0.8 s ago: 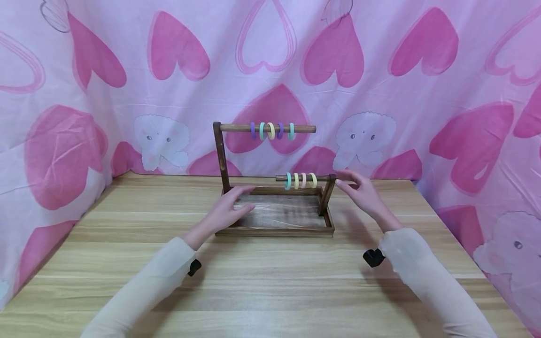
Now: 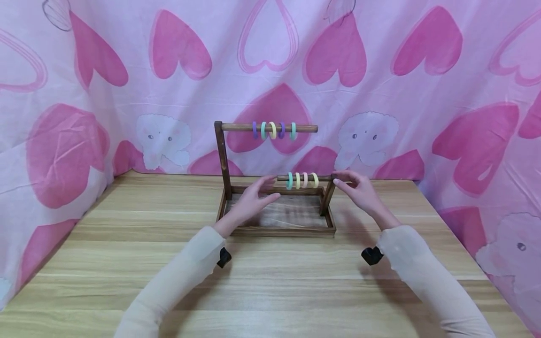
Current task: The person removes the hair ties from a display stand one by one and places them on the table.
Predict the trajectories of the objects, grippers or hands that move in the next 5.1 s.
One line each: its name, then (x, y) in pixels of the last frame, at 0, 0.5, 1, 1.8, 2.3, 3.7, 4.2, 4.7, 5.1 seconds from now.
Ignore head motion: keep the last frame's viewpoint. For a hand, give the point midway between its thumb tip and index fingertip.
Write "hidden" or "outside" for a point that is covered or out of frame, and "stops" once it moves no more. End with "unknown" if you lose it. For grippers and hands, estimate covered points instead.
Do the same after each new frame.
mint green hair tie: (290, 181) (290, 181) (290, 178) (286, 179) (271, 179) (237, 201) (230, 210) (223, 218) (214, 223)
left hand: (279, 185) (289, 179) (293, 178) (291, 178) (277, 179) (241, 202) (233, 210) (227, 219) (220, 224)

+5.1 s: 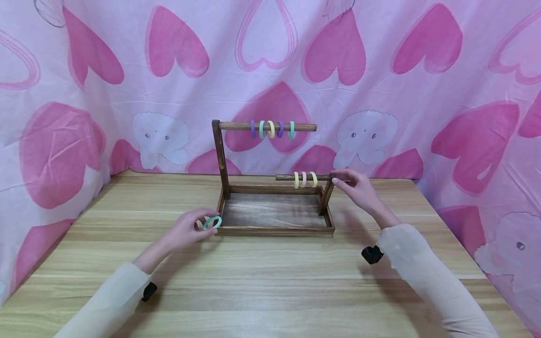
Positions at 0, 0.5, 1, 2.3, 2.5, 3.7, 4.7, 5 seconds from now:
mint green hair tie: (212, 223) (202, 227) (191, 235) (174, 245) stops
left hand: (217, 224) (207, 228) (196, 238) (180, 248) (186, 241) (255, 214) (275, 192) (279, 184)

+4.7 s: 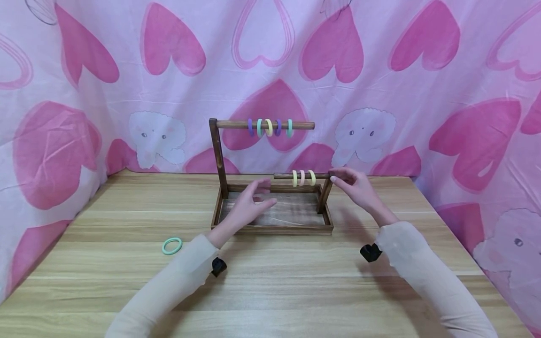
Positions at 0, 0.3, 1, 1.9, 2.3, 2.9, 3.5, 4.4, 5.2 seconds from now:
pale yellow hair tie: (295, 178) (295, 178) (295, 178) (295, 177) (293, 175) (286, 175) (271, 177) (253, 191) (240, 212)
left hand: (274, 191) (278, 183) (290, 172) (299, 177) (297, 176) (290, 176) (276, 175) (258, 191) (245, 214)

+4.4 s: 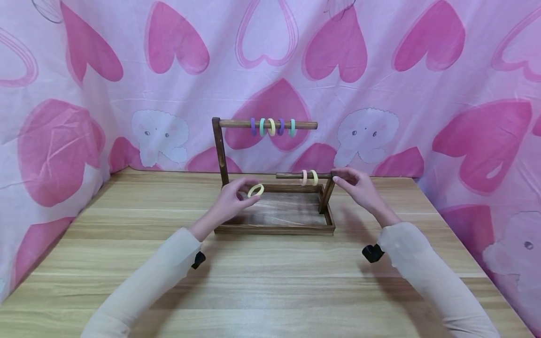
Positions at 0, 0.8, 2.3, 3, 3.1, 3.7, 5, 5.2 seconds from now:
pale yellow hair tie: (255, 191) (242, 211) (213, 246) (201, 247) (200, 247) (203, 248) hidden hidden
left hand: (260, 190) (247, 213) (218, 250) (208, 250) (207, 250) (225, 235) (276, 217) (280, 209)

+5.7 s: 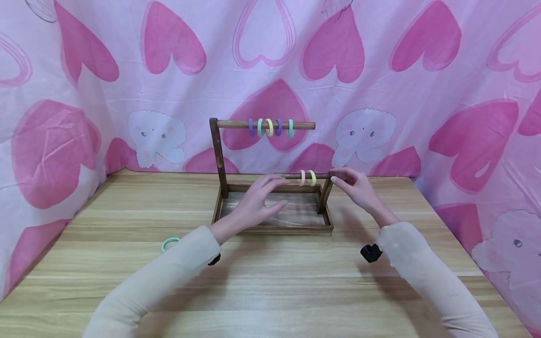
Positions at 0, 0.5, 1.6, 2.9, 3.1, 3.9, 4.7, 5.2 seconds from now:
pale pink hair tie: (303, 177) (303, 177) (302, 177) (285, 175) (282, 174) (264, 182) (254, 201) (249, 216)
left hand: (289, 193) (296, 179) (308, 177) (288, 176) (285, 175) (268, 182) (258, 202) (254, 218)

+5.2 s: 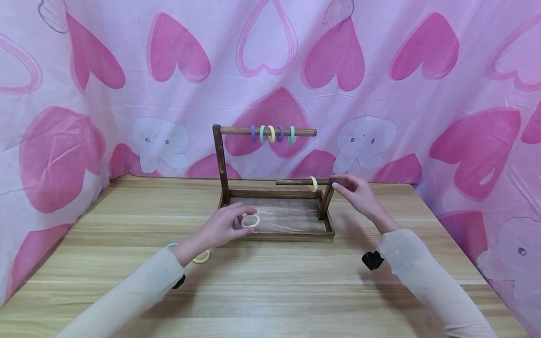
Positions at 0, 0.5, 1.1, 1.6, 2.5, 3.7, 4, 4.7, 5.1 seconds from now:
pale pink hair tie: (250, 221) (243, 235) (232, 248) (229, 253) (228, 253) (230, 254) (230, 254) (230, 254) hidden
left hand: (255, 223) (249, 239) (238, 252) (234, 258) (233, 257) (276, 232) (284, 227) (299, 202) (305, 187)

